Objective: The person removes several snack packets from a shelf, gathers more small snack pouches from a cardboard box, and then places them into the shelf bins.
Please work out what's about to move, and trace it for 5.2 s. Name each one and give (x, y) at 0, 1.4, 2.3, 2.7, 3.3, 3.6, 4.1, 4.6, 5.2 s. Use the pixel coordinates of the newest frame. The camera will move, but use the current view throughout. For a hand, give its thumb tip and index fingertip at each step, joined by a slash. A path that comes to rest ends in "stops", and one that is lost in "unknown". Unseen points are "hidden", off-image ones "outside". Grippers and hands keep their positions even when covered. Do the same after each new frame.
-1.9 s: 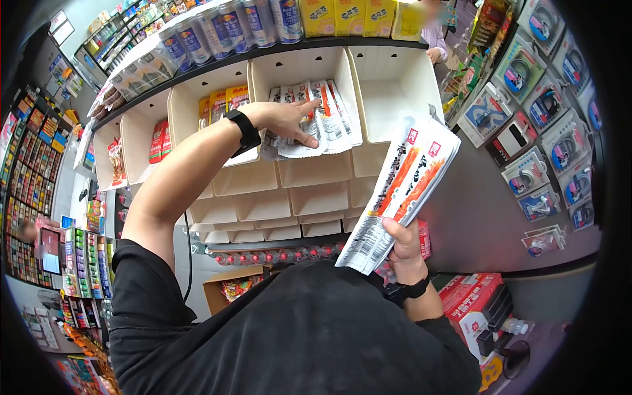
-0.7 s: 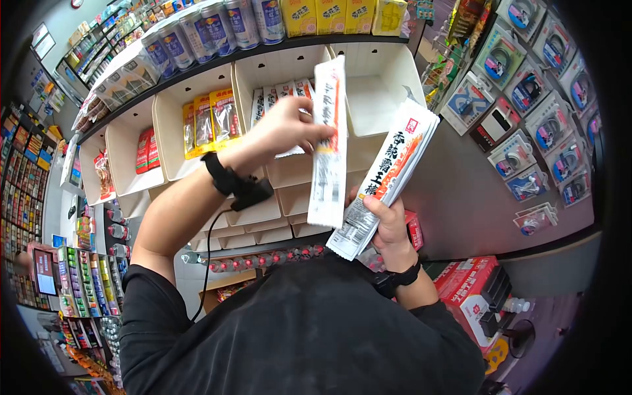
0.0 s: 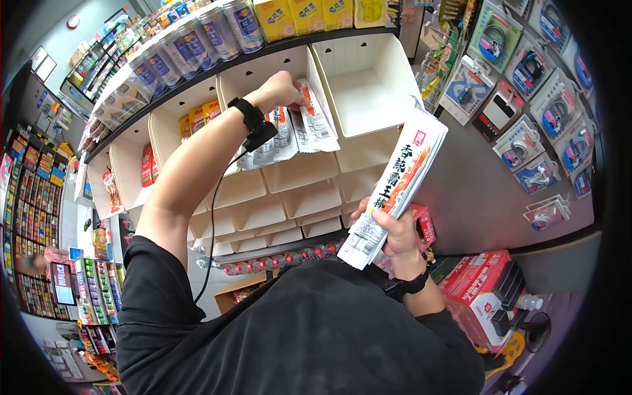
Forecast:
bunch of long white and orange snack packets: (395, 188) (358, 167) (366, 187) (369, 185) (356, 186) (353, 188) (345, 186) (338, 185) (344, 173)
long white and orange snack packet: (315, 117) (301, 114) stops
long white and orange snack packet: hidden (251, 200) (241, 138) (217, 144) (211, 139) (206, 140) stops
left hand: (308, 103)/(297, 96) (321, 179)/(310, 162) (245, 100)/(243, 94) (253, 176)/(245, 148) (265, 170)/(255, 138) (271, 165)/(258, 134) (278, 174)/(259, 136) (284, 181)/(269, 137) (315, 184)/(304, 171)
right hand: (375, 212)/(371, 197) (325, 208)/(324, 182) (343, 209)/(346, 187) (344, 207)/(347, 185) (334, 210)/(336, 187) (329, 214)/(333, 189) (323, 215)/(326, 190) (316, 216)/(318, 193) (323, 203)/(317, 181)

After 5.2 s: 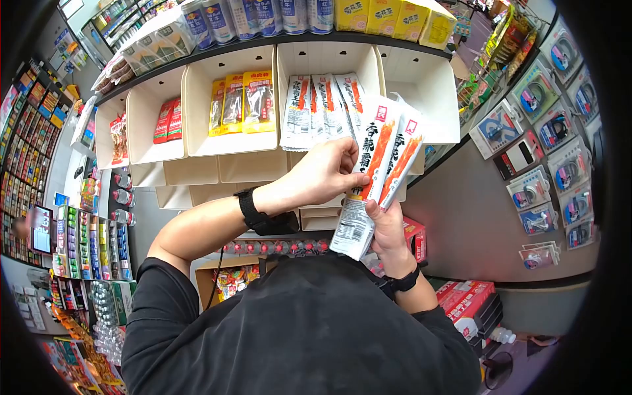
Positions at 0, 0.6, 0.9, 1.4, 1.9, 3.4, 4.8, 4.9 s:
bunch of long white and orange snack packets: (393, 176) (396, 186) (404, 187) (393, 181) (382, 184) (397, 185) (415, 184) (416, 185)
long white and orange snack packet: (366, 178) (319, 114) (328, 110) (321, 106) (317, 110) hidden hidden hidden
long white and orange snack packet: hidden hidden hidden hidden (376, 180) (333, 113) hidden hidden
long white and orange snack packet: hidden hidden hidden hidden hidden hidden (358, 128) (350, 110)
left hand: (365, 180)/(356, 165) (312, 88)/(303, 74) (322, 156)/(329, 114) (321, 166)/(329, 112) (368, 177)/(363, 163) (354, 130)/(336, 106) (352, 101)/(350, 102) (346, 87)/(344, 92)
right hand: (370, 201)/(362, 178) (377, 198)/(375, 186) (384, 201)/(382, 187) (372, 200)/(369, 187) (365, 202)/(358, 187) (381, 198)/(377, 193) (407, 187)/(396, 185) (409, 186)/(396, 192)

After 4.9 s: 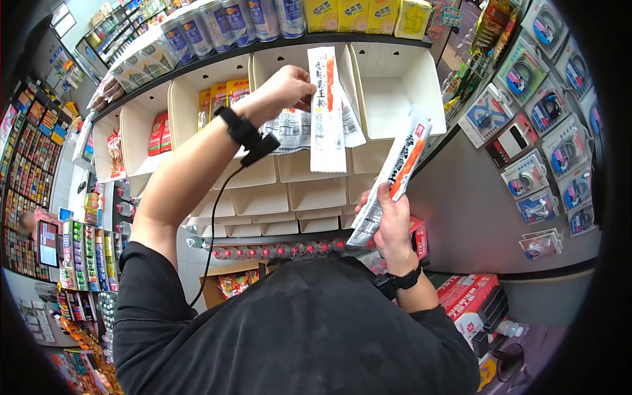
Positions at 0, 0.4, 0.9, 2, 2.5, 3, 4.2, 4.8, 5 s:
bunch of long white and orange snack packets: (396, 180) (402, 181) (376, 173) (377, 169) (378, 170) (367, 167) (382, 140) (380, 156) (378, 155)
long white and orange snack packet: (326, 110) (342, 110) (338, 104) stops
long white and orange snack packet: hidden hidden hidden (306, 115) (302, 116) (289, 114) (285, 109) hidden hidden
long white and orange snack packet: hidden hidden hidden hidden hidden hidden (352, 154) (307, 119) (309, 114)
left hand: (319, 88)/(318, 93) (339, 136)/(320, 98) (351, 138)/(333, 125) (301, 94)/(297, 91) (318, 131)/(312, 109) (301, 118)/(302, 100) (342, 159)/(336, 153) (319, 146)/(310, 116) (323, 164)/(316, 124)
right hand: (388, 181)/(376, 188) (390, 189)/(376, 195) (363, 189)/(356, 190) (377, 175)/(360, 181) (377, 178)/(361, 185) (367, 179)/(354, 185) (380, 173)/(359, 164) (381, 175)/(373, 167) (379, 175)/(370, 168)

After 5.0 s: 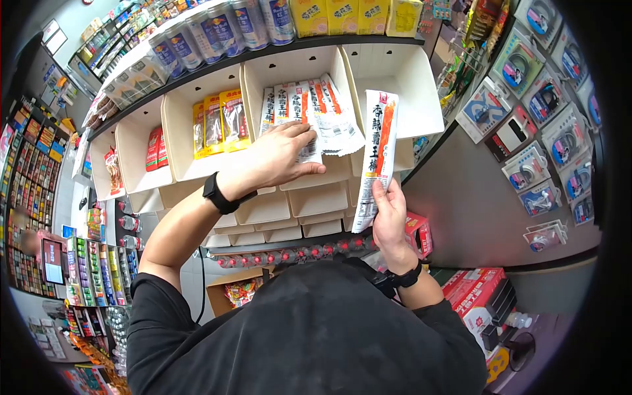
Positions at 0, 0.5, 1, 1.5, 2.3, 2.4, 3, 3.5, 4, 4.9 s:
bunch of long white and orange snack packets: (376, 160) (352, 163) (340, 125) (338, 111) (327, 113) (327, 113) hidden hidden hidden hidden
left hand: (321, 173)/(312, 132) (337, 170)/(325, 154) (332, 118)/(326, 120) (345, 154)/(342, 127) (335, 150)/(329, 126) (346, 161)/(339, 123) (263, 357)/(259, 354) (320, 389)/(321, 390) (283, 374)/(284, 373) (242, 362)/(240, 360)
right hand: (378, 180)/(369, 174) (355, 181)/(347, 173) (365, 185)/(354, 179) (386, 186)/(377, 185) (351, 202)/(343, 207) (344, 207)/(337, 212) (293, 165)/(287, 144) (273, 314)/(268, 308) (303, 256)/(306, 253) (269, 307)/(271, 304)

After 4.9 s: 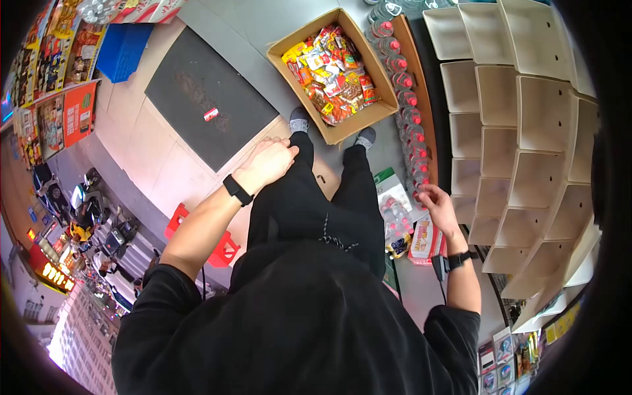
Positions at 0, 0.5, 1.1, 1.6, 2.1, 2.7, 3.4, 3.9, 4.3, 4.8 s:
green and orange snack pouch: hidden hidden hidden hidden hidden (337, 53) (342, 78) (342, 73) (360, 59) (349, 67)
left hand: (289, 164)/(289, 157) (351, 131)/(351, 129) (340, 70)/(341, 66) (338, 68)/(340, 65) (337, 71)/(338, 63) (340, 83)/(338, 84) (333, 77)/(331, 76) (333, 73)/(332, 72) (345, 68)/(345, 60) (336, 70)/(338, 63)
right hand: (421, 196)/(420, 189) (414, 101)/(413, 99) (346, 84)/(345, 80) (343, 98)/(342, 98) (341, 104)/(341, 100) (347, 68)/(350, 68) (363, 80)/(362, 74) (369, 77)/(370, 71) (372, 72)/(372, 67) (362, 78)/(363, 73)

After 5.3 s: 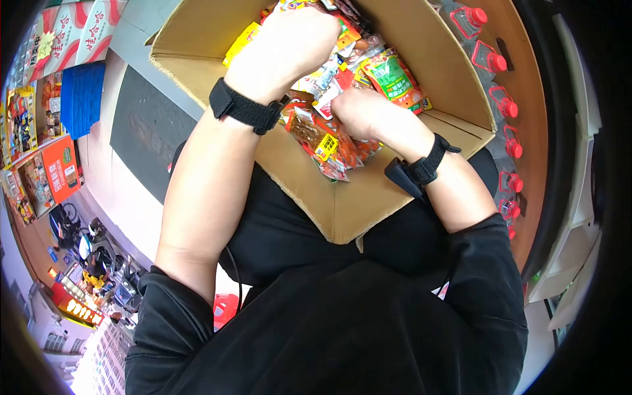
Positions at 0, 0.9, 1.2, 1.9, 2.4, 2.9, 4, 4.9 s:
orange and silver snack pouches: hidden hidden (336, 84) outside outside (364, 15) (409, 48) (387, 23)
white and red snack pouch: hidden hidden hidden (375, 3) outside (390, 63) hidden hidden
left hand: (317, 44)/(325, 33) (326, 42)/(333, 29) (338, 100)/(353, 52) outside outside outside (344, 143)/(339, 144) (362, 13)/outside
right hand: (348, 128)/(349, 121) (354, 110)/(355, 106) (373, 66)/(372, 59) (376, 9)/(363, 10) outside outside (413, 15)/(398, 3) (377, 17)/(358, 9)

